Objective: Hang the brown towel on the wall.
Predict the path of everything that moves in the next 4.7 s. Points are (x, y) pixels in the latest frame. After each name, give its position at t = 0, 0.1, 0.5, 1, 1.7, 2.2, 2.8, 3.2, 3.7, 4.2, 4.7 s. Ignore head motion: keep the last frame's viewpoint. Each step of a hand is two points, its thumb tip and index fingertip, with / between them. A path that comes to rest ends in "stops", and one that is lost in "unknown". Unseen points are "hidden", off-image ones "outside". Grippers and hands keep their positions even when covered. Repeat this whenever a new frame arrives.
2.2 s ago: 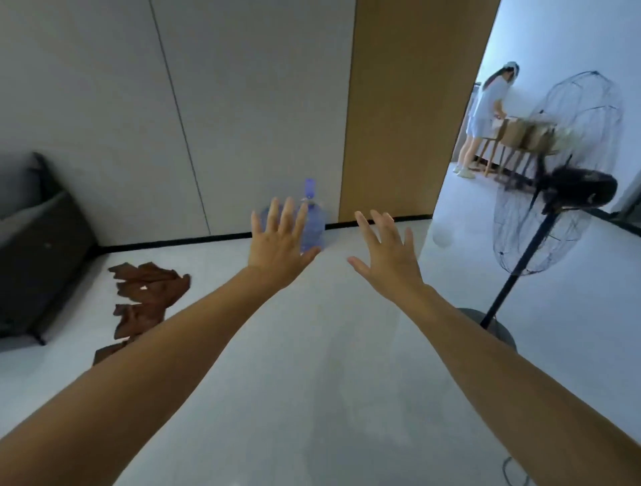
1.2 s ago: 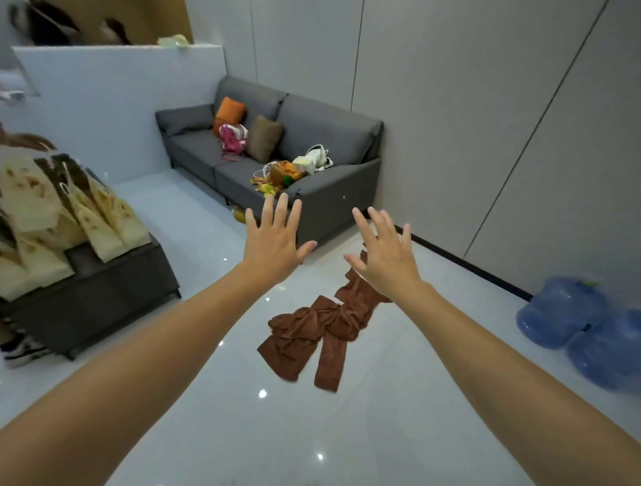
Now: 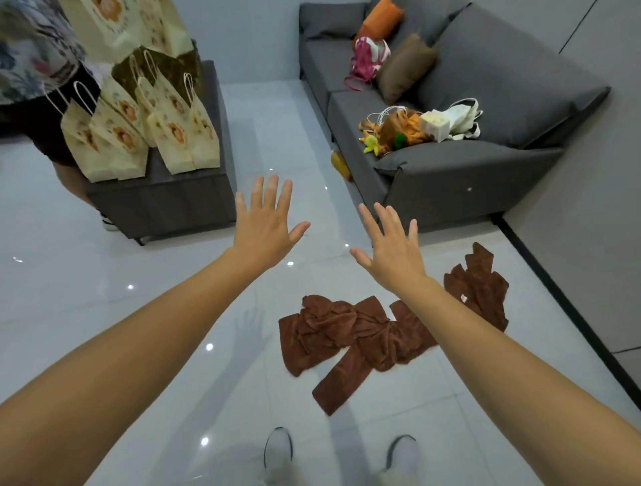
brown towel: (312, 334) (312, 334) (312, 334) (312, 334) (312, 334) (324, 339) (328, 330) (323, 332) (326, 330) (327, 326) (337, 323)
left hand: (307, 219)/(286, 177) (308, 220)/(284, 183) (307, 264)/(287, 241) (316, 289)/(303, 273) (331, 315)/(327, 300) (335, 321)/(331, 322) (338, 290)/(343, 293) (333, 293)/(332, 295) (340, 310)/(338, 310) (325, 282)/(336, 289) (350, 306)/(350, 299)
right hand: (353, 245)/(367, 201) (354, 247)/(365, 205) (348, 279)/(352, 251) (337, 300)/(340, 281) (341, 313)/(346, 296) (347, 318)/(352, 302) (344, 308)/(344, 295) (340, 308)/(336, 305) (350, 290)/(352, 298) (340, 296)/(338, 288) (356, 281)/(358, 273)

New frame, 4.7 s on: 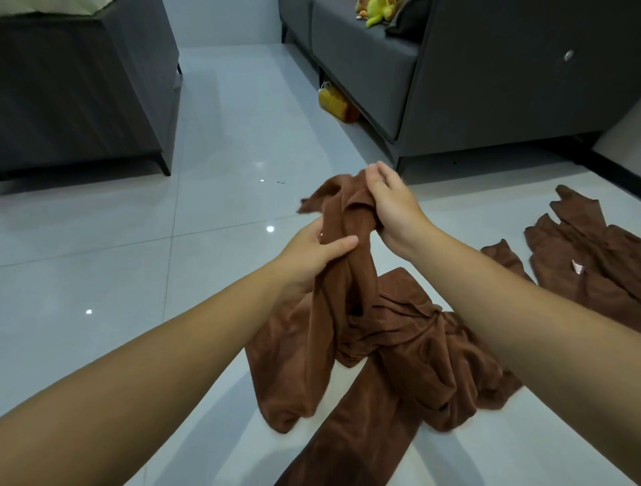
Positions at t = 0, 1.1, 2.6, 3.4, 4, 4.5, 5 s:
brown towel: (320, 296) (307, 249) (316, 235) (342, 242) outside hidden hidden
left hand: (355, 239)/(353, 226) (260, 179)/(254, 158) (200, 160)/(208, 158) (212, 163)/(217, 144) outside unknown
right hand: (367, 167)/(371, 165) (364, 206)/(352, 185) (415, 174)/(400, 172) (438, 171)/(428, 149) outside unknown

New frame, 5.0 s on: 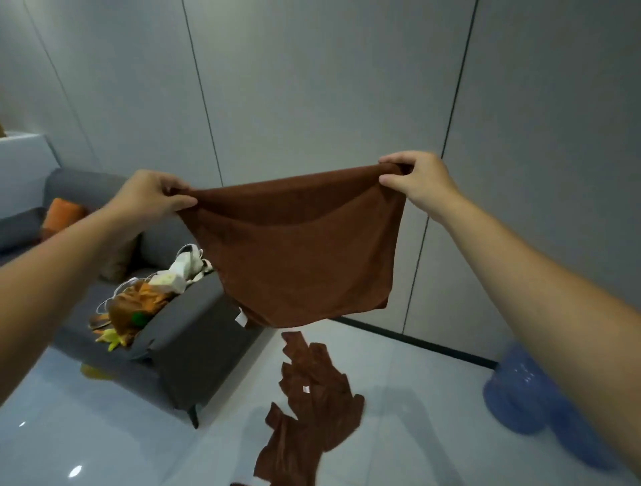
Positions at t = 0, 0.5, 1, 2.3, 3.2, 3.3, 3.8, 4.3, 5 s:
brown towel: (306, 251) (505, 316) hidden hidden hidden hidden hidden hidden hidden
left hand: (192, 199)/(193, 195) (379, 190)/(377, 188) unknown
right hand: (378, 177)/(377, 160) outside unknown

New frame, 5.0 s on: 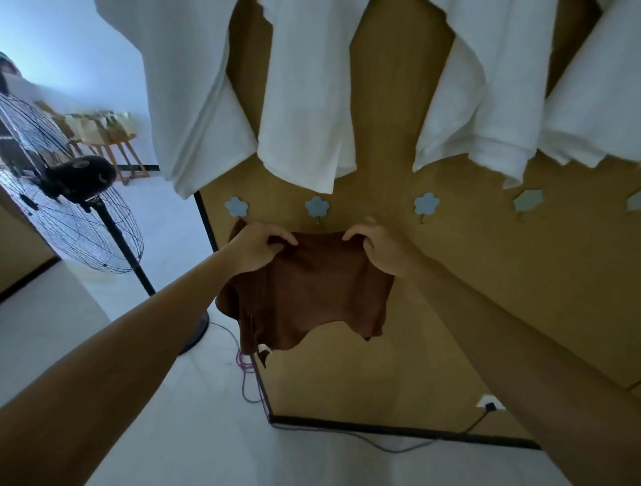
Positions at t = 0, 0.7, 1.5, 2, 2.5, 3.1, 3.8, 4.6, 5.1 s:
brown towel: (320, 286) (323, 277) (329, 295) (328, 300) (329, 298) (329, 306) (329, 306) hidden hidden
left hand: (282, 243)/(298, 245) (279, 235)/(302, 213) (311, 247)/(314, 229) (319, 248)/(320, 240) (312, 252)/(305, 223) (317, 248)/(309, 206) (208, 274)/(176, 219) unknown
right hand: (368, 235)/(345, 238) (337, 226)/(332, 222) (331, 237)/(327, 225) (326, 245)/(325, 228) (316, 250)/(326, 223) (338, 247)/(361, 212) (240, 280)/(257, 222) unknown

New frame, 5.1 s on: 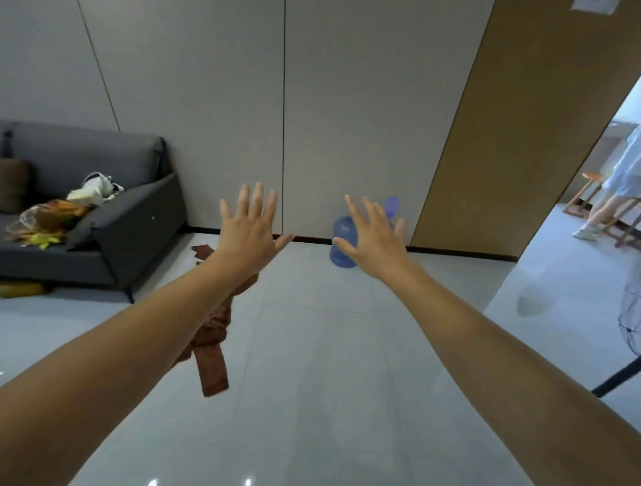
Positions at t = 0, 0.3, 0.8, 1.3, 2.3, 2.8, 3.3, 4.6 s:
left hand: (292, 230)/(272, 186) (252, 214)/(231, 178) (211, 195)/(183, 170) (135, 188)/(101, 170) (119, 216)/(88, 209) (133, 278)/(110, 273) (158, 318)/(140, 314) (178, 324)/(180, 327)
right hand: (335, 235)/(350, 194) (287, 214)/(295, 179) (244, 193)/(242, 166) (173, 187)/(165, 163) (150, 215)/(137, 199) (156, 279)/(147, 265) (172, 315)/(165, 302) (188, 321)/(183, 312)

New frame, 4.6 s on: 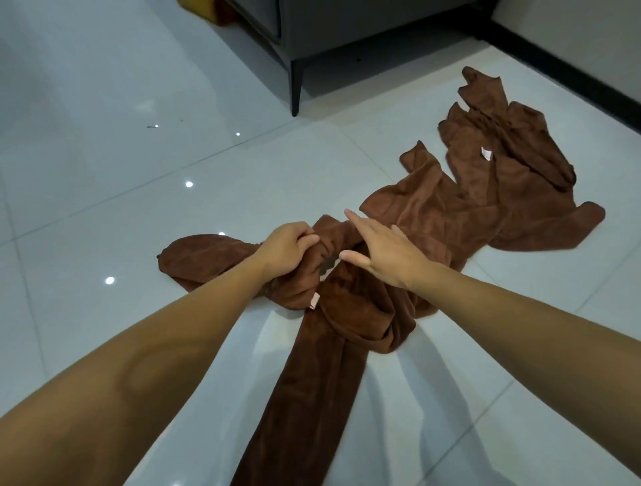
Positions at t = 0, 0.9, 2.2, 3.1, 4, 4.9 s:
brown towel: (285, 273) (306, 221) (302, 237) (327, 238) (323, 238) (335, 234)
left hand: (315, 232)/(314, 243) (336, 188)/(324, 155) (316, 161)/(304, 133) (296, 144)/(303, 166) (299, 156)/(302, 194) (309, 155)/(316, 163)
right hand: (339, 249)/(347, 207) (340, 154)/(339, 136) (333, 151)/(322, 140) (373, 145)/(359, 122) (341, 150)/(320, 130) (347, 155)/(335, 134)

